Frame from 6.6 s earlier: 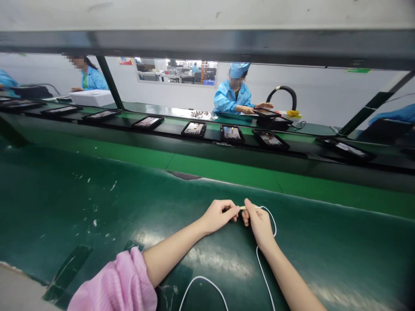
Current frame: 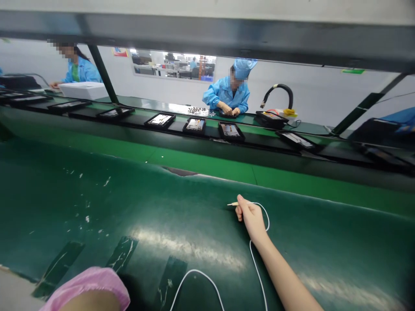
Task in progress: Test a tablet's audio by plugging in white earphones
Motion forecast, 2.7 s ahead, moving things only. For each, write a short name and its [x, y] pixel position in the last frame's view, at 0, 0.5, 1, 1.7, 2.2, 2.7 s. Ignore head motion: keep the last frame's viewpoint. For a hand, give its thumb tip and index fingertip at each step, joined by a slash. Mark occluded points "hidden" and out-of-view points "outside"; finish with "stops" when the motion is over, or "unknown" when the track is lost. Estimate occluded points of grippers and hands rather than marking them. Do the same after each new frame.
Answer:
right hand: [239, 195]/[241, 217] [236, 189]/[236, 210] [233, 193]/[231, 203] [239, 194]/[234, 210] [248, 194]/[237, 212] [243, 190]/[237, 205]

